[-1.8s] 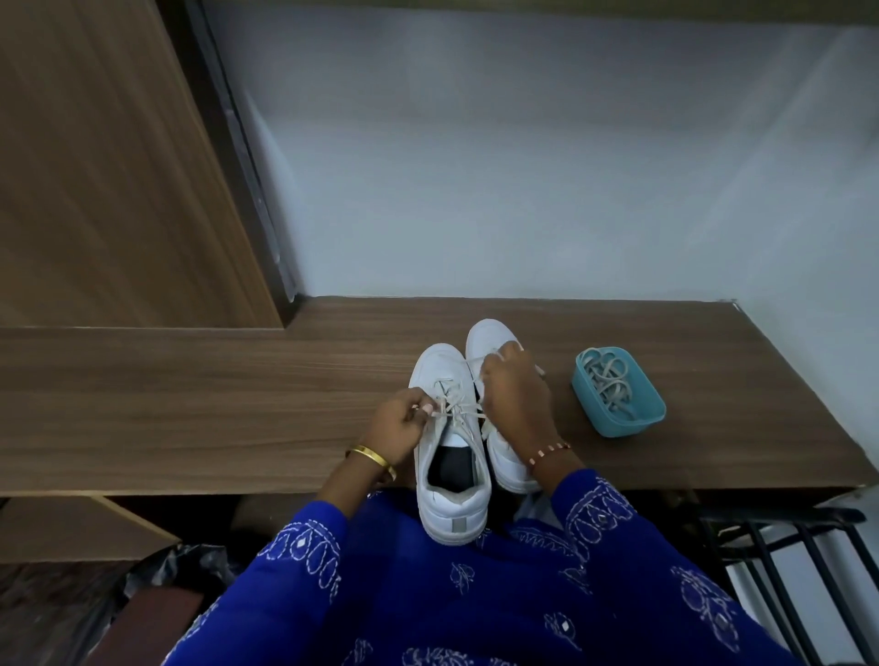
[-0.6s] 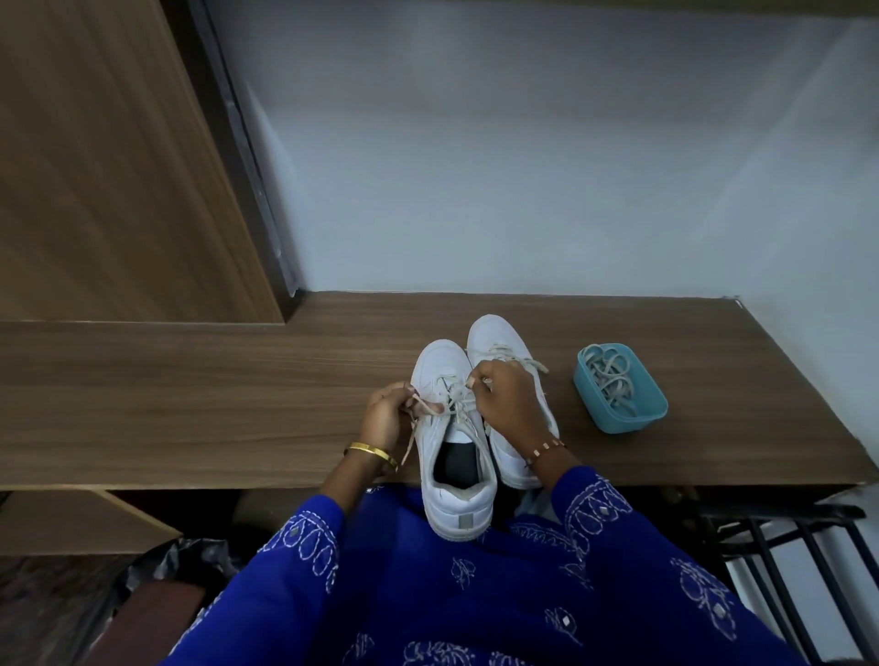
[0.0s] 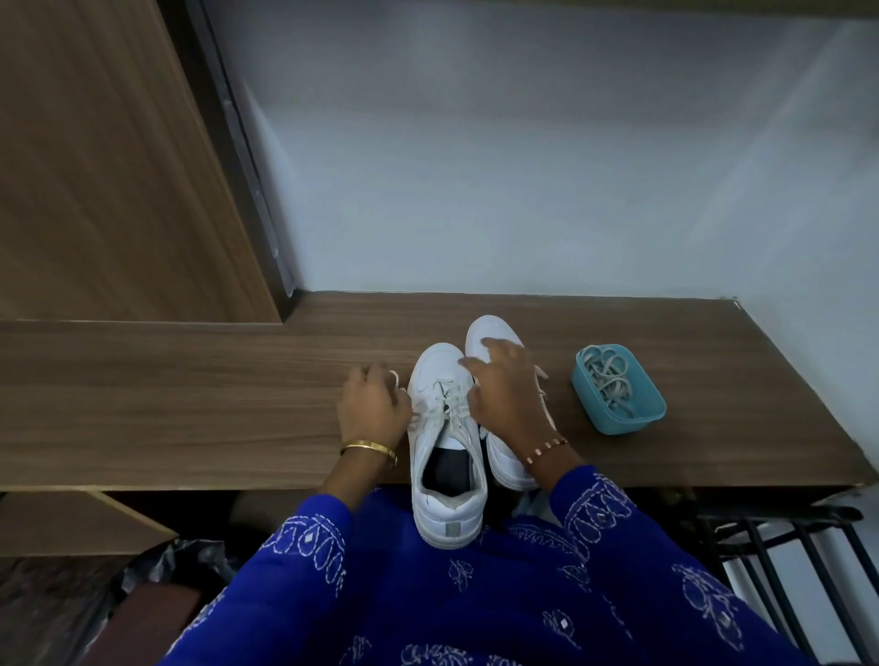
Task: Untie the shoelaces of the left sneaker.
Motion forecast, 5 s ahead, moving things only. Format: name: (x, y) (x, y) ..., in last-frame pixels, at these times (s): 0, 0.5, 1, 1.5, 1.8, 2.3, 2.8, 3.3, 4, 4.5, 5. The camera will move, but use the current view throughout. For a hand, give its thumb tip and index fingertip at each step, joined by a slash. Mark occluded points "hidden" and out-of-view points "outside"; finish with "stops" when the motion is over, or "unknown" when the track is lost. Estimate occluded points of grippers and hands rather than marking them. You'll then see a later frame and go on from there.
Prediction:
off-white shoelace: (445, 404) (448, 407) (454, 405) (433, 406) (431, 400) (432, 405) (440, 406) (425, 407) (441, 405) (425, 402) (428, 398)
left hand: (397, 394)/(386, 379) (446, 404)/(441, 409) (438, 406)/(433, 417) (370, 401)/(397, 395) (393, 379)/(397, 386) (420, 405)/(417, 411) (386, 399)/(402, 413) (374, 402)/(383, 402) (441, 409)/(429, 404) (384, 389)/(379, 383) (425, 416)/(416, 399)
right hand: (481, 403)/(470, 376) (460, 391)/(454, 398) (485, 375)/(472, 358) (480, 384)/(470, 383) (458, 396)/(442, 381) (454, 402)/(451, 407) (477, 371)/(470, 380) (448, 422)/(451, 421) (459, 425)/(463, 424) (464, 425)/(467, 423) (454, 414)/(457, 415)

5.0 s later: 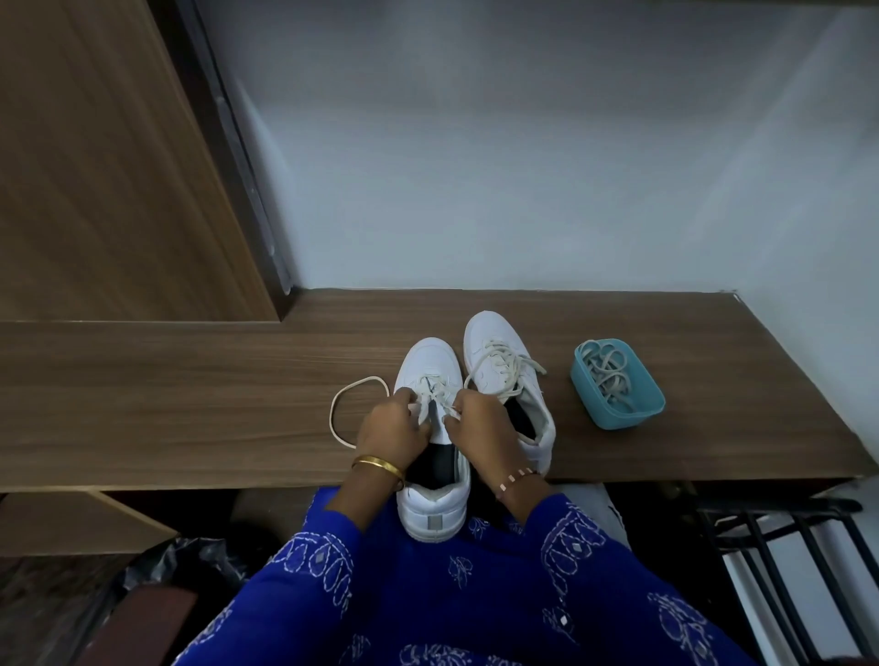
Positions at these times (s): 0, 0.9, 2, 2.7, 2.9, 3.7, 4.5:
off-white shoelace: (426, 395) (437, 397) (434, 405) (434, 404) (439, 401) stops
left hand: (423, 413)/(414, 396) (421, 388)/(428, 384) (421, 397)/(421, 401) (418, 399)/(421, 405) (402, 408)/(396, 416) (415, 404)/(407, 420) (411, 414)/(403, 424)
right hand: (452, 411)/(456, 412) (461, 386)/(450, 387) (454, 396)/(446, 400) (457, 395)/(445, 394) (488, 372)/(478, 376) (506, 367)/(496, 360) (492, 360)/(483, 346)

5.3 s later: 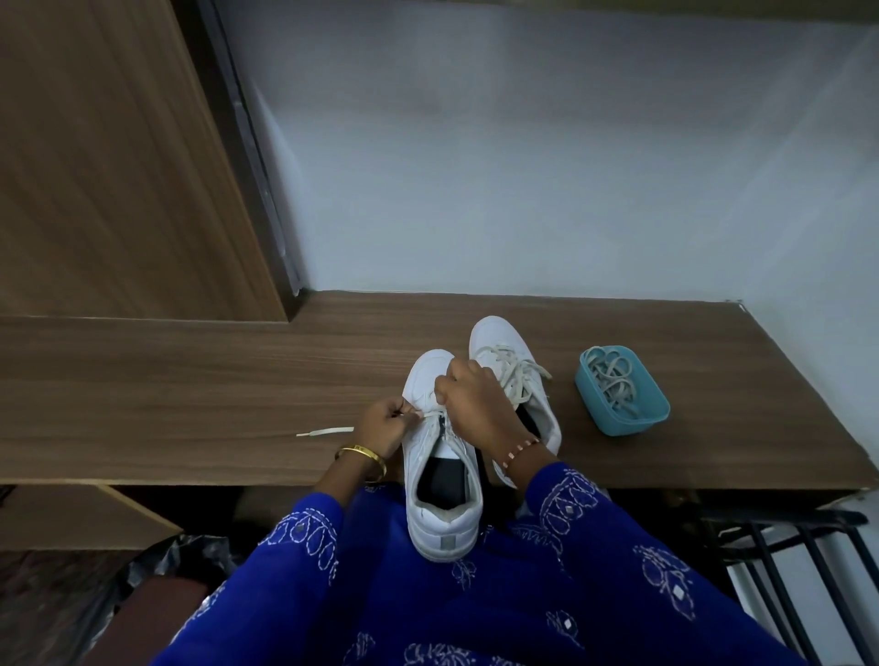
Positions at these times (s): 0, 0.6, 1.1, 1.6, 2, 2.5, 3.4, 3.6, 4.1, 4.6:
off-white shoelace: (431, 412) (446, 404) (436, 410) (451, 404) (436, 411) (447, 404) (445, 404) (448, 403) (440, 402) (429, 404)
left hand: (417, 416)/(416, 423) (420, 418)/(408, 425) (421, 418)/(410, 427) (415, 422)/(409, 430) (420, 413)/(414, 426) (421, 415)/(409, 430) (414, 419)/(410, 430) (414, 423)/(413, 431) (414, 416)/(414, 425) (363, 398)/(373, 396)
right hand: (466, 414)/(447, 408) (478, 381)/(469, 382) (460, 399)/(447, 393) (505, 394)/(499, 375) (482, 430)/(467, 415) (490, 382)/(486, 370) (488, 356)/(475, 351) (499, 336)/(491, 332) (454, 392)/(467, 399) (469, 423)/(483, 424)

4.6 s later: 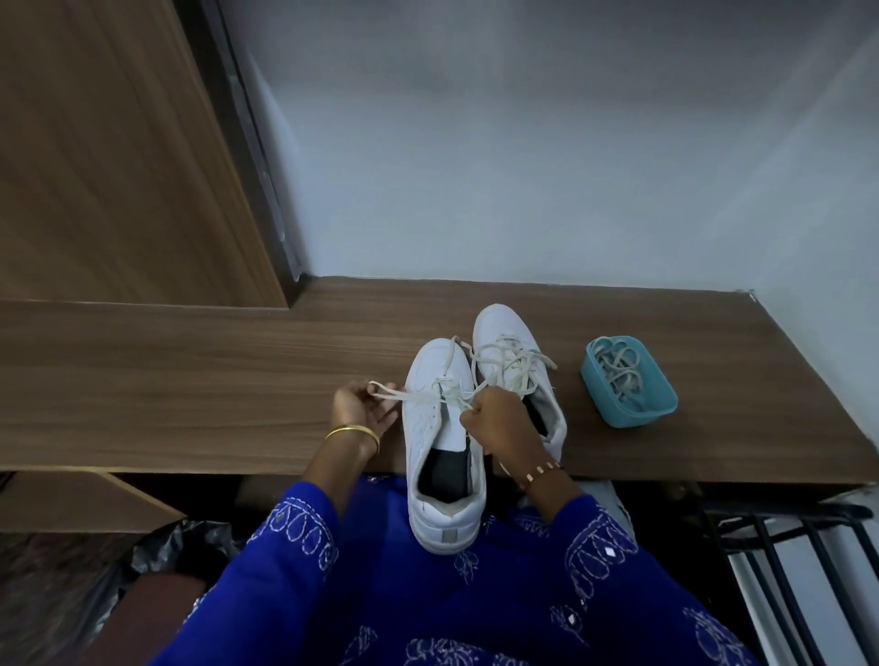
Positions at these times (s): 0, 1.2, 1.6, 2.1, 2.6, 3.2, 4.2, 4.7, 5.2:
off-white shoelace: (433, 394) (430, 396) (456, 390) (434, 394) (439, 386) (446, 386) (448, 387) (440, 388) (446, 379)
left hand: (365, 387)/(376, 386) (371, 379)/(359, 375) (435, 390)/(435, 396) (386, 380)/(370, 378) (393, 376)/(398, 388) (450, 414)/(430, 394) (434, 385)/(433, 383) (424, 397)/(425, 386) (425, 403)/(426, 397)
right hand: (473, 414)/(488, 416) (477, 412)/(491, 419) (476, 413)/(493, 418) (478, 416)/(491, 421) (480, 413)/(493, 419) (473, 405)/(480, 411) (476, 380)/(481, 393) (460, 383)/(456, 386) (463, 372)/(458, 375)

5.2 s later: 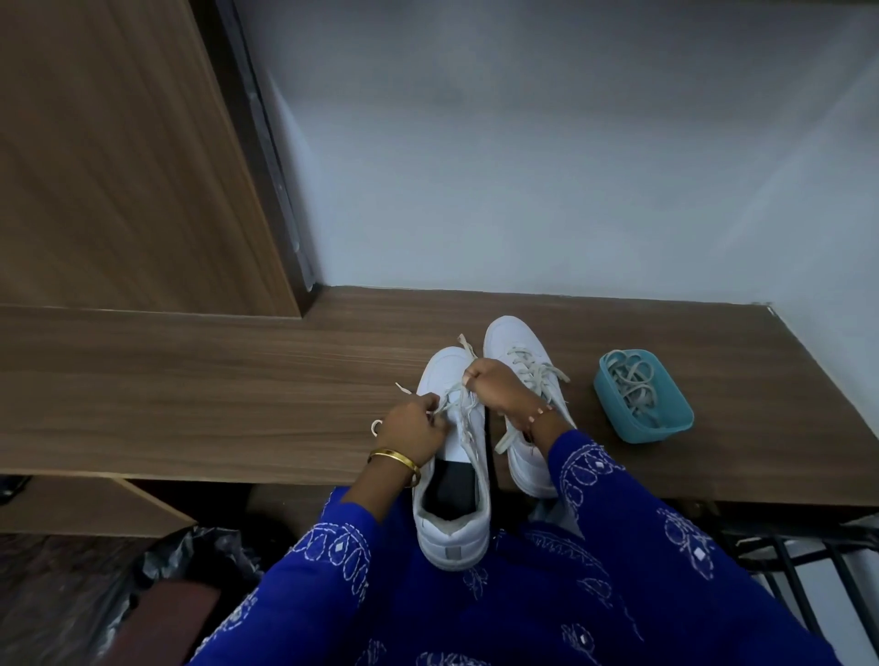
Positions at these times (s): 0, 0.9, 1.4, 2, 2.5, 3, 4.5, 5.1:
off-white shoelace: (457, 391) (464, 395) (463, 397) (470, 390) (479, 375) (461, 382) (474, 371) (457, 369)
left hand: (436, 416)/(437, 409) (441, 416)/(444, 412) (440, 415)/(445, 409) (446, 414)/(449, 405) (447, 415)/(446, 410) (446, 419)/(448, 410) (452, 449)/(443, 399) (453, 450)/(444, 401)
right hand: (474, 385)/(469, 389) (488, 373)/(485, 372) (487, 380)/(481, 386) (482, 386)/(494, 382) (511, 313)/(499, 313) (483, 388)/(488, 393) (538, 320)/(522, 315) (468, 387)/(487, 390)

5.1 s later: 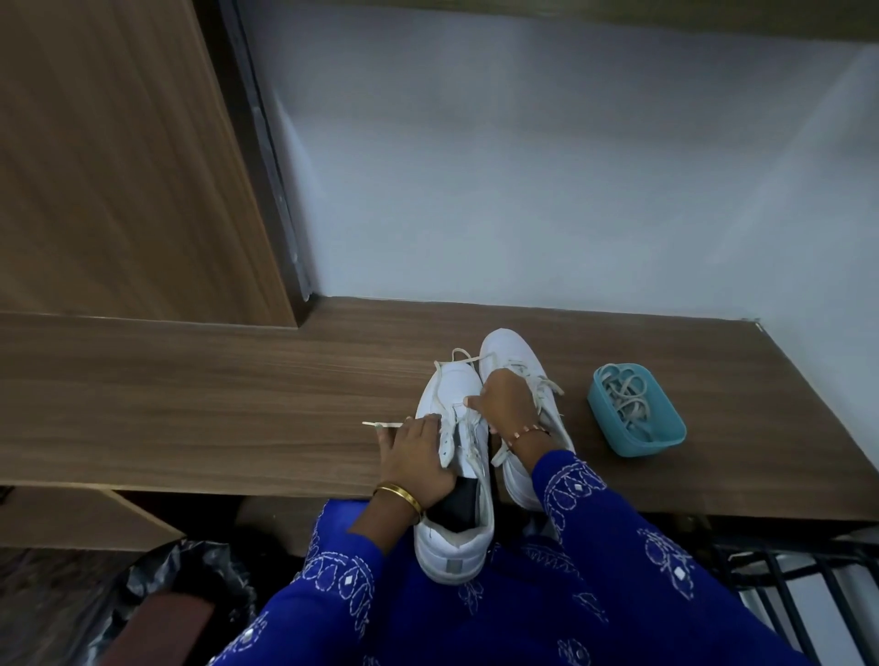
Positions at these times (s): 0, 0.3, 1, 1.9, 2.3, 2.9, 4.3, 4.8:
off-white shoelace: (453, 382) (458, 372) (460, 348) (465, 348) (439, 377) (457, 372) (473, 321) (456, 408)
left hand: (449, 462)/(440, 413) (452, 461)/(440, 415) (457, 459)/(445, 416) (457, 464)/(445, 417) (458, 462)/(445, 416) (442, 459)/(440, 417) (451, 459)/(447, 424) (453, 461)/(444, 434)
right hand: (464, 400)/(483, 403) (475, 387)/(470, 381) (475, 339)/(480, 340) (498, 302)/(492, 308) (465, 405)/(490, 412) (486, 369)/(489, 356) (485, 175)/(485, 173) (445, 379)/(467, 383)

